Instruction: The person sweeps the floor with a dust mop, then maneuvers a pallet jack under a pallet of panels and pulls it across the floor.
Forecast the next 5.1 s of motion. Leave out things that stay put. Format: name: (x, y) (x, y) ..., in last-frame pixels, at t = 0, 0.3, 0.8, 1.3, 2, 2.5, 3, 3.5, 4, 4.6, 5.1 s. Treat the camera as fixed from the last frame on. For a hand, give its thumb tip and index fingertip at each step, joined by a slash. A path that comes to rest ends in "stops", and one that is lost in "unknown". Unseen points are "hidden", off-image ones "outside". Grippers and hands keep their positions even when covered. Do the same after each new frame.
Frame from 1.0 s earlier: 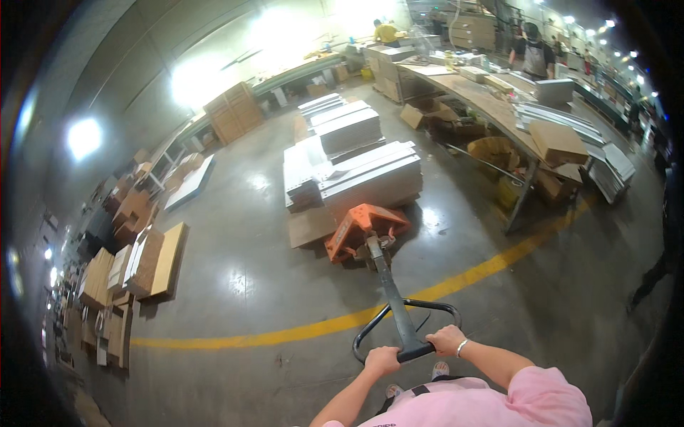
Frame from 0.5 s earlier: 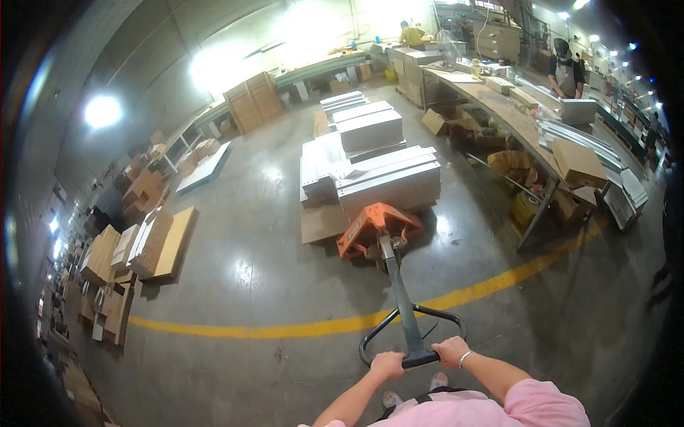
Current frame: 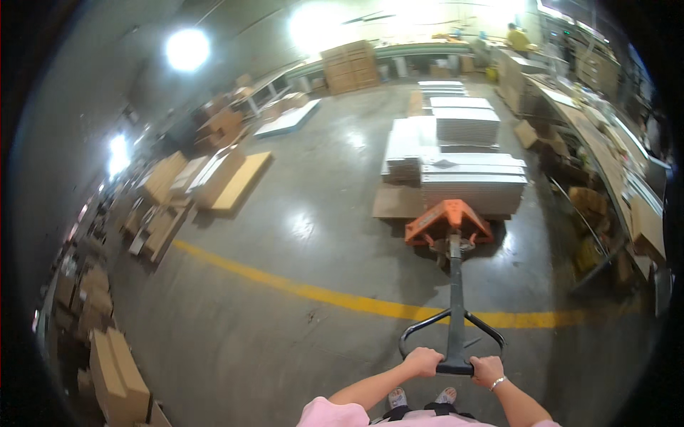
orange pallet jack with black handle: (454, 232) (446, 231) (448, 230) (468, 228) (470, 232) (471, 231) (470, 230) (471, 229) (483, 225) (483, 231) (481, 233)
left hand: (431, 368)/(436, 362) (430, 368)/(434, 363) (433, 364)/(435, 356) (434, 369)/(436, 361) (431, 376)/(433, 366) (429, 374)/(431, 366) (428, 381)/(430, 373) (430, 380)/(432, 374) (444, 350)/(440, 338) (441, 351)/(438, 341) (439, 358)/(438, 345)
right hand: (474, 375)/(476, 369) (473, 374)/(475, 365) (474, 367)/(474, 360) (472, 373)/(473, 367) (471, 375)/(470, 371) (469, 377)/(469, 372) (469, 382)/(469, 377) (469, 383)/(470, 377) (492, 342)/(489, 339) (488, 345)/(485, 341) (484, 353)/(482, 350)

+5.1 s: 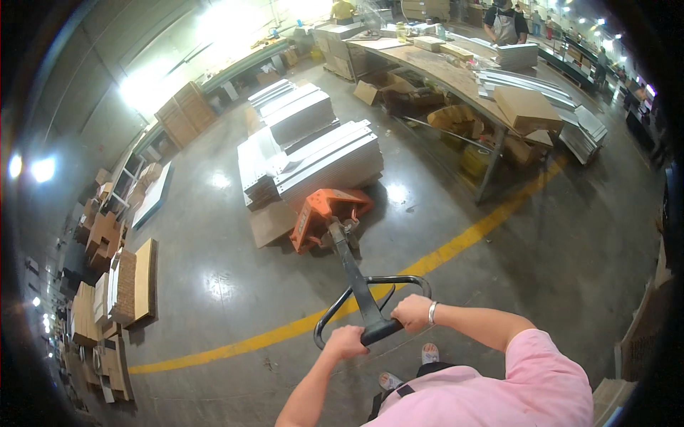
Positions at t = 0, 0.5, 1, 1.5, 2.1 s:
left hand: (368, 351)/(361, 340) (373, 361)/(367, 351) (375, 364)/(370, 354) (376, 363)/(375, 356) (374, 362)/(369, 353)
right hand: (408, 323)/(405, 321) (411, 337)/(409, 333) (413, 341)/(410, 338) (417, 343)/(413, 339) (414, 338)/(409, 335)

